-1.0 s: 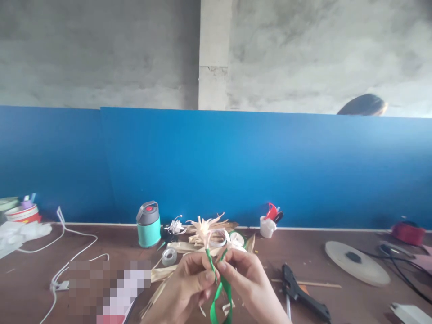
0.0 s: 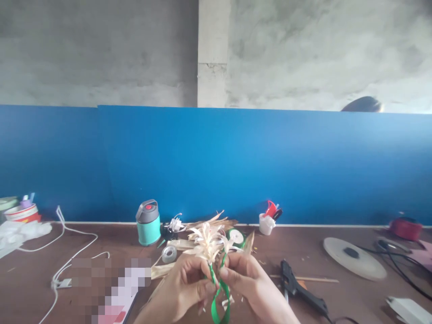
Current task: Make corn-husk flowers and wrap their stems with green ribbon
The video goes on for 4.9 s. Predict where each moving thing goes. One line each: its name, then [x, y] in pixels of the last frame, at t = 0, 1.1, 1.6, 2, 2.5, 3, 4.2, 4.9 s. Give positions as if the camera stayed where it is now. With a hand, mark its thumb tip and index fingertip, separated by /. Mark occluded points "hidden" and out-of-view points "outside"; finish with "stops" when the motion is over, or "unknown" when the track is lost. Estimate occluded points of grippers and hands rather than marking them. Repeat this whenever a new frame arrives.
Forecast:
corn-husk flower bunch with green stems: [210, 257] [211, 243] [212, 244] [219, 247] [217, 246] [215, 250] [209, 245] [209, 240]
green ribbon strip: [221, 299] [212, 294] [210, 298] [210, 310] [211, 304] [213, 311] [212, 306] [214, 299]
left hand: [214, 285]/[212, 288] [213, 262]/[209, 274] [215, 266]/[212, 276] [217, 275]/[218, 283] [216, 269]/[215, 278] [222, 266]/[219, 286] [217, 261]/[219, 272] [217, 254]/[214, 267]
right hand: [221, 267]/[225, 280] [219, 259]/[228, 271] [222, 256]/[226, 271] [225, 260]/[226, 272] [226, 257]/[228, 271] [225, 266]/[219, 270] [225, 260]/[215, 257] [214, 254]/[217, 253]

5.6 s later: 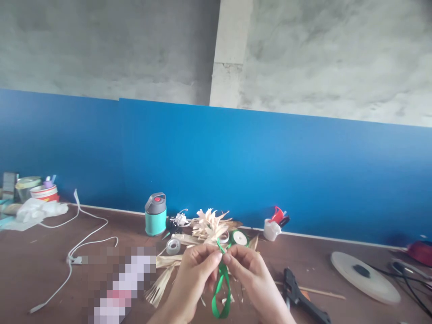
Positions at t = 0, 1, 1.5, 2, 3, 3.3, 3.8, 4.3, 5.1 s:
corn-husk flower bunch with green stems: [215, 236] [209, 235] [212, 234] [206, 244] [206, 239] [220, 238] [234, 253] [231, 252] [227, 248]
green ribbon strip: [221, 292] [218, 287] [221, 287] [218, 289] [217, 293] [221, 298] [223, 313] [222, 311] [216, 281]
left hand: [224, 249]/[223, 264] [222, 252]/[219, 264] [221, 256]/[219, 262] [221, 259]/[220, 270] [221, 257]/[221, 266] [229, 262]/[224, 273] [241, 294]/[223, 292] [237, 287]/[224, 288] [232, 280]/[230, 293]
right hand: [223, 251]/[227, 267] [222, 256]/[224, 268] [224, 259]/[228, 273] [225, 261]/[225, 277] [222, 262]/[220, 274] [228, 254]/[222, 253] [239, 282]/[232, 284] [236, 276]/[232, 278] [223, 263]/[224, 272]

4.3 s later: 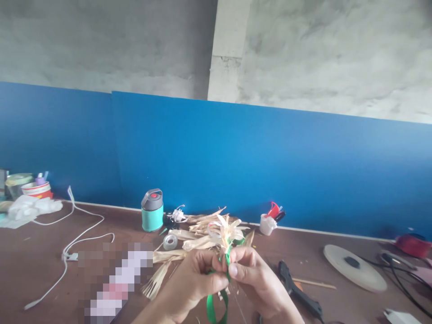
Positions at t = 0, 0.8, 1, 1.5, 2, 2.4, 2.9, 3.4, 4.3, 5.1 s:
corn-husk flower bunch with green stems: [227, 247] [223, 243] [221, 241] [205, 232] [216, 239] [226, 251] [233, 254] [232, 260] [221, 248] [218, 257]
green ribbon strip: [217, 304] [212, 275] [214, 279] [213, 287] [214, 299] [221, 310] [222, 315] [220, 315] [210, 307] [205, 311]
left hand: [232, 281]/[220, 282] [228, 273]/[226, 286] [231, 272]/[227, 284] [218, 253]/[211, 267] [225, 269]/[210, 275] [239, 286]/[219, 288] [238, 296]/[225, 295] [241, 300]/[230, 301] [223, 288]/[210, 288] [231, 292]/[217, 291]
right hand: [231, 270]/[228, 272] [219, 258]/[220, 266] [220, 261]/[224, 267] [217, 268]/[223, 276] [228, 255]/[221, 260] [233, 273]/[227, 275] [237, 288]/[231, 289] [237, 290]/[234, 292] [227, 276]/[227, 279] [226, 283]/[227, 283]

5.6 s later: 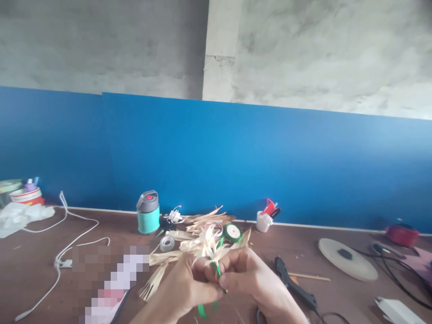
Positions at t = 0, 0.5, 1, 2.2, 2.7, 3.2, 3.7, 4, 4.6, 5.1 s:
corn-husk flower bunch with green stems: [214, 257] [212, 250] [216, 247] [220, 255] [233, 265] [229, 258] [233, 262] [232, 264] [232, 260] [218, 249]
green ribbon strip: [206, 310] [211, 309] [208, 306] [211, 312] [218, 298] [210, 320] [218, 320] [229, 308] [213, 319] [207, 307]
left hand: [225, 293]/[216, 295] [224, 280]/[207, 281] [220, 282]/[211, 286] [228, 293]/[212, 288] [233, 319]/[230, 312] [231, 315]/[223, 304] [228, 308]/[221, 307] [234, 323]/[223, 312] [225, 307]/[220, 303] [224, 282]/[208, 285]
right hand: [221, 285]/[220, 282] [218, 269]/[220, 273] [215, 269]/[221, 273] [226, 285]/[214, 278] [236, 309]/[224, 294] [231, 304]/[223, 292] [239, 311]/[230, 308] [237, 313]/[231, 313] [234, 300]/[226, 296] [218, 275]/[221, 279]

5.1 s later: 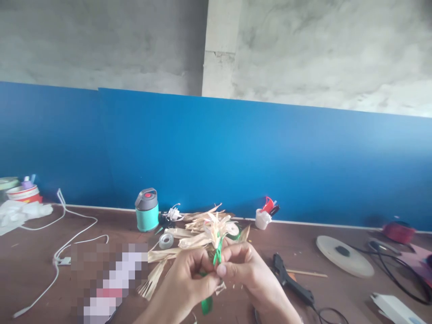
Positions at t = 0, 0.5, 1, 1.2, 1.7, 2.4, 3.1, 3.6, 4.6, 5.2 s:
corn-husk flower bunch with green stems: [217, 247] [220, 243] [212, 236] [199, 228] [197, 237] [199, 235] [196, 239] [198, 230] [194, 234] [193, 234]
green ribbon strip: [206, 304] [205, 307] [209, 296] [203, 286] [199, 286] [195, 284] [193, 291] [197, 263] [202, 278] [199, 280]
left hand: [223, 279]/[207, 282] [223, 280]/[210, 283] [221, 268]/[206, 274] [212, 258]/[203, 266] [214, 258]/[207, 266] [205, 263]/[202, 265] [200, 269]/[200, 262] [202, 256]/[202, 266] [211, 254]/[209, 259] [207, 256]/[207, 258]
right hand: [217, 273]/[220, 276] [214, 270]/[226, 271] [216, 259]/[219, 262] [215, 250]/[213, 268] [211, 262]/[214, 267] [216, 268]/[220, 280] [213, 270]/[216, 280] [215, 258]/[218, 269] [211, 255]/[213, 264] [209, 254]/[212, 264]

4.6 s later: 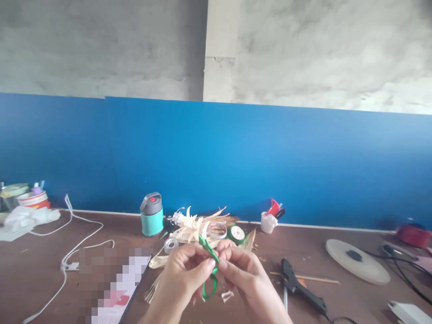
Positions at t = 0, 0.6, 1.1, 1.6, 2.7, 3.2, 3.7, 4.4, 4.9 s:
green ribbon strip: [210, 284] [206, 286] [215, 290] [213, 291] [210, 290] [213, 290] [211, 290] [206, 290] [207, 293]
left hand: [218, 259]/[215, 265] [214, 261]/[213, 264] [215, 254]/[210, 262] [217, 255]/[209, 267] [213, 254]/[212, 264] [216, 250]/[212, 264] [215, 252]/[212, 267] [214, 259]/[206, 266] [214, 253]/[209, 260]

